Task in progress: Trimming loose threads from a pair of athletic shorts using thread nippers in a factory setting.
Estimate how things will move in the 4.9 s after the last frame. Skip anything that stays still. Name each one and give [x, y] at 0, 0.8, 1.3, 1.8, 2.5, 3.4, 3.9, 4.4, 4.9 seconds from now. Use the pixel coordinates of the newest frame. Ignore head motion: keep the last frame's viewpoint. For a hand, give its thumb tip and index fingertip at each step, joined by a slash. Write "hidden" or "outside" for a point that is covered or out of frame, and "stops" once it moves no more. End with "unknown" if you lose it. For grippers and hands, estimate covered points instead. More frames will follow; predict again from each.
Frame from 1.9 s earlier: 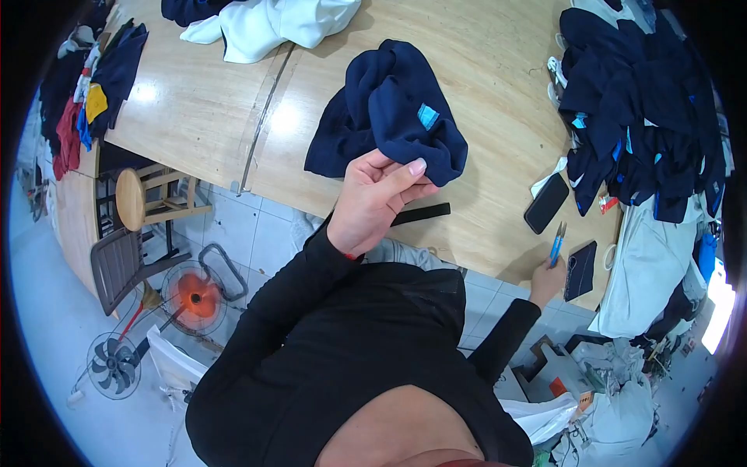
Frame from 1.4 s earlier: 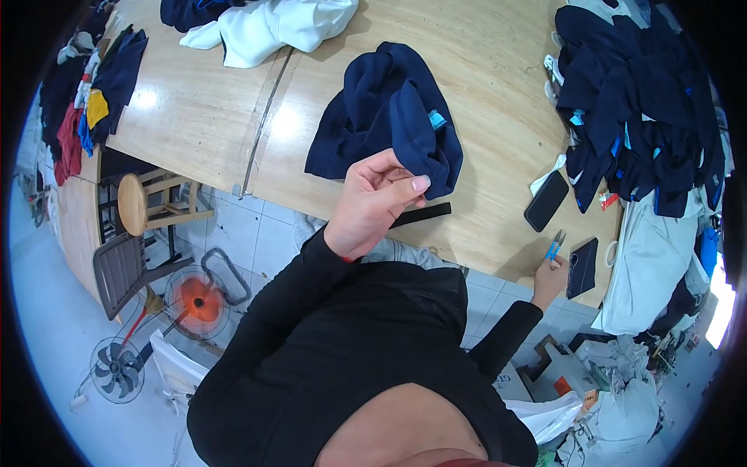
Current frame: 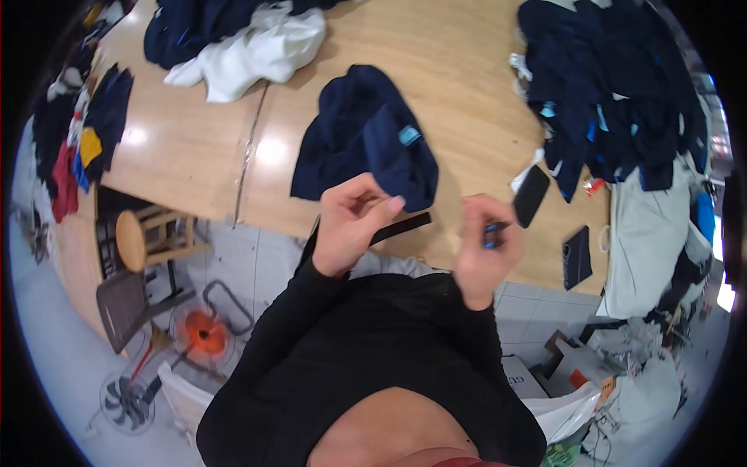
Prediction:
blue thread nippers: [494, 232] [434, 229] [455, 221] [445, 227] [442, 227] [486, 220] [532, 363] [527, 376] [448, 231]
left hand: [398, 199]/[386, 206] [396, 220]/[395, 205] [395, 218]/[393, 200] [405, 228]/[406, 192] [403, 239]/[407, 210] [369, 181]/[347, 133] [369, 179]/[330, 129] [377, 192]/[326, 136] [396, 208]/[341, 139]
right hand: [467, 205]/[467, 204] [407, 224]/[433, 210] [428, 208]/[449, 200] [423, 220]/[440, 210] [416, 226]/[432, 212] [496, 190]/[494, 186] [563, 414]/[543, 418] [552, 424]/[540, 426] [424, 204]/[429, 198]

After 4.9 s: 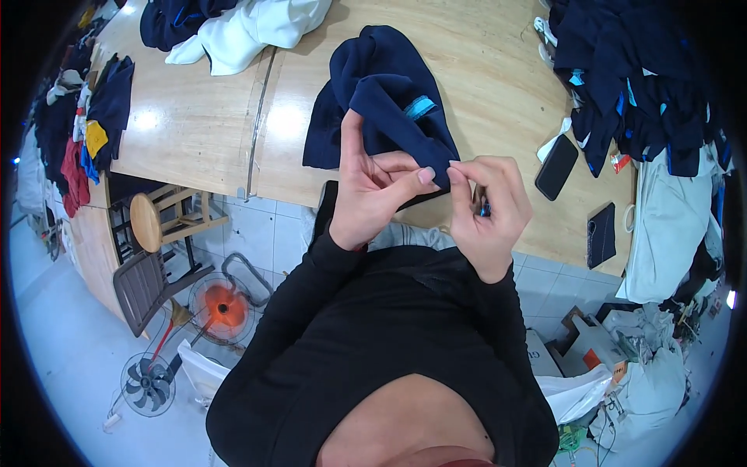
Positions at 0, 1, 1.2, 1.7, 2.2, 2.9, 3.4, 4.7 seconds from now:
navy athletic shorts with light blue trim: [382, 103] [353, 120] [358, 115] [380, 102] [383, 124] [384, 114] [386, 123] [396, 121]
blue thread nippers: [482, 203] [518, 175] [513, 174] [555, 184] [456, 199] [490, 188] [511, 178] [504, 194]
left hand: [425, 175]/[362, 100] [287, 148]/[257, 131] [365, 151]/[333, 99] [254, 82]/[255, 68] [328, 173]/[310, 155] [406, 185]/[413, 157] [365, 174]/[357, 154] [275, 138]/[329, 112]
right hand: [456, 172]/[462, 166] [497, 156]/[493, 154] [489, 158]/[484, 155] [543, 159]/[533, 151] [433, 186]/[430, 183] [463, 183]/[462, 181] [487, 166]/[488, 153] [508, 160]/[503, 161]

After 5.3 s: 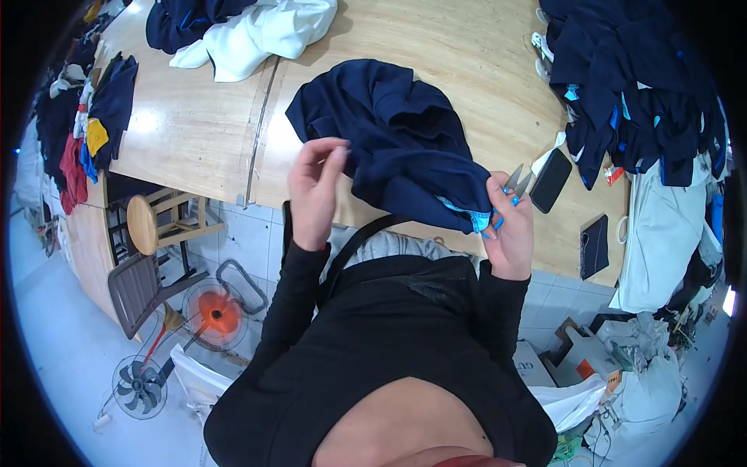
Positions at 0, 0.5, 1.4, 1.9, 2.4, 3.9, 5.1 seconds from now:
blue thread nippers: [510, 196] [519, 197] [511, 200] [494, 194] [482, 196] [457, 202] [462, 207]
left hand: [340, 151]/[344, 143] [437, 212]/[432, 187] [385, 181]/[387, 185] [387, 143]/[412, 139] [403, 162]/[380, 110] [413, 171]/[382, 118] [427, 191]/[401, 123]
right hand: [496, 179]/[488, 182] [493, 188]/[486, 191] [483, 186]/[479, 186] [472, 171]/[471, 155] [464, 177]/[458, 162] [431, 193]/[446, 190] [429, 191]/[445, 195]

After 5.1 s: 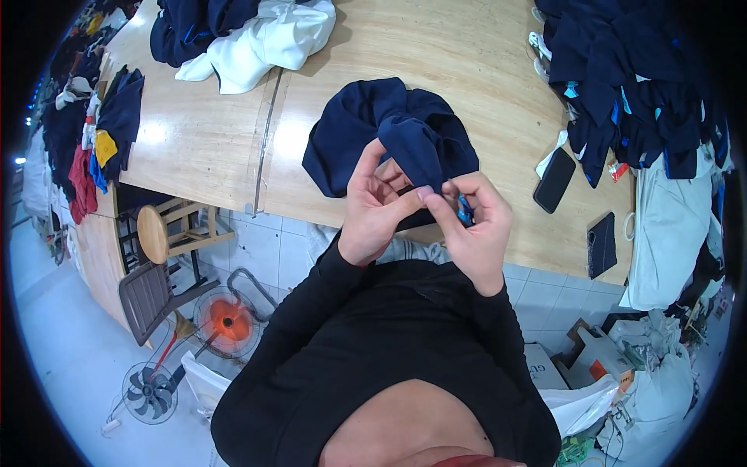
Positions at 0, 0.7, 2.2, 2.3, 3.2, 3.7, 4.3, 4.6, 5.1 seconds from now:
navy athletic shorts with light blue trim: [393, 134] [399, 140] [389, 133] [389, 133] [393, 143] [390, 144] [396, 158] [397, 156] [353, 135]
blue thread nippers: [463, 209] [473, 246] [463, 203] [468, 202] [502, 213] [492, 220] [507, 242] [507, 240] [488, 192]
left hand: [428, 195]/[401, 130] [387, 167]/[395, 122] [416, 190]/[408, 147] [415, 191]/[406, 148] [386, 228]/[403, 165] [417, 249]/[431, 176] [336, 197]/[351, 172] [301, 186]/[296, 172] [299, 168]/[271, 144]
right hand: [430, 195]/[447, 198] [458, 259]/[464, 248] [443, 193]/[462, 186] [445, 193]/[465, 184] [478, 190]/[479, 177] [464, 221]/[456, 191] [492, 227]/[507, 223] [494, 218]/[507, 223] [471, 177]/[472, 177]

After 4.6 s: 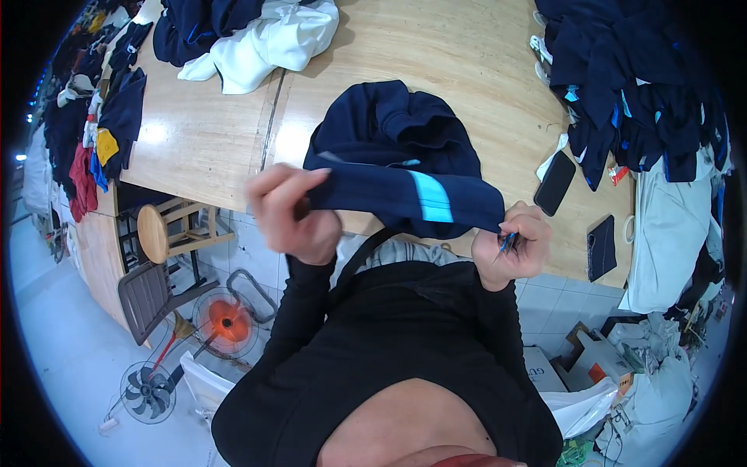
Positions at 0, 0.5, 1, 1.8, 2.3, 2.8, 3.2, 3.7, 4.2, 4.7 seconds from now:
navy athletic shorts with light blue trim: [399, 158] [354, 137] [354, 137] [343, 132] [343, 135] [371, 148] [362, 163] [366, 182] [364, 184] [373, 185]
blue thread nippers: [508, 242] [488, 194] [485, 187] [493, 165] [485, 151] stops
left hand: [303, 187]/[299, 172] [300, 168]/[272, 145] [325, 148]/[321, 140] [401, 177]/[398, 145] [388, 171]/[371, 157] [386, 186]/[376, 166] [285, 176]/[296, 167] [252, 188]/[253, 180] [253, 195]/[249, 185] [235, 168]/[267, 185]
right hand: [495, 220]/[508, 224] [471, 179]/[472, 179] [469, 179]/[469, 178] [488, 180]/[512, 153] [421, 111]/[421, 99] [478, 150]/[464, 144] [487, 158]/[478, 156] [531, 166]/[520, 170] [550, 166]/[541, 165] [551, 160]/[541, 160]

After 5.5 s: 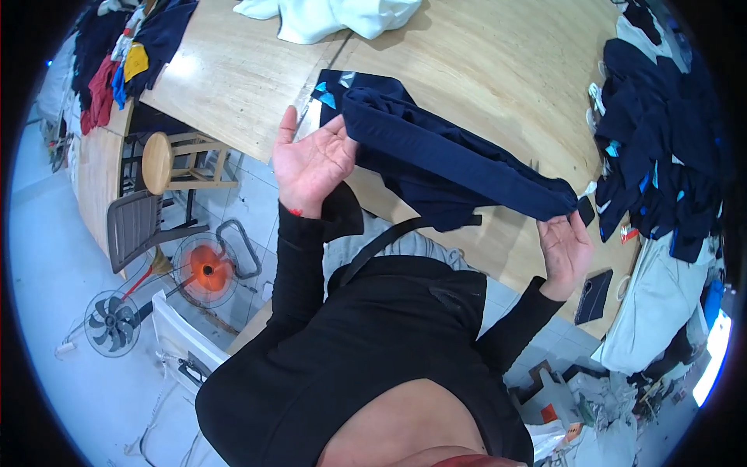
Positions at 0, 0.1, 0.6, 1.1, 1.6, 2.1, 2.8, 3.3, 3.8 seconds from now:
navy athletic shorts with light blue trim: [432, 154] [438, 155] [443, 157] [444, 159] [432, 149] [433, 142] [456, 199] [455, 202] [442, 170]
left hand: [288, 108]/[362, 102] [284, 109]/[356, 102] [282, 109]/[341, 101] [286, 108]/[339, 102] [365, 132]/[360, 116] [446, 183]/[446, 174] [410, 157]/[405, 133] [408, 157]/[394, 130] [471, 259]/[465, 228]
right hand: [576, 211]/[565, 196] [577, 213]/[565, 201] [577, 215]/[562, 195] [577, 217]/[562, 197] [522, 199]/[524, 185] [477, 205]/[482, 194] [543, 219]/[529, 227] [544, 223]/[529, 226] [524, 196]/[513, 201]

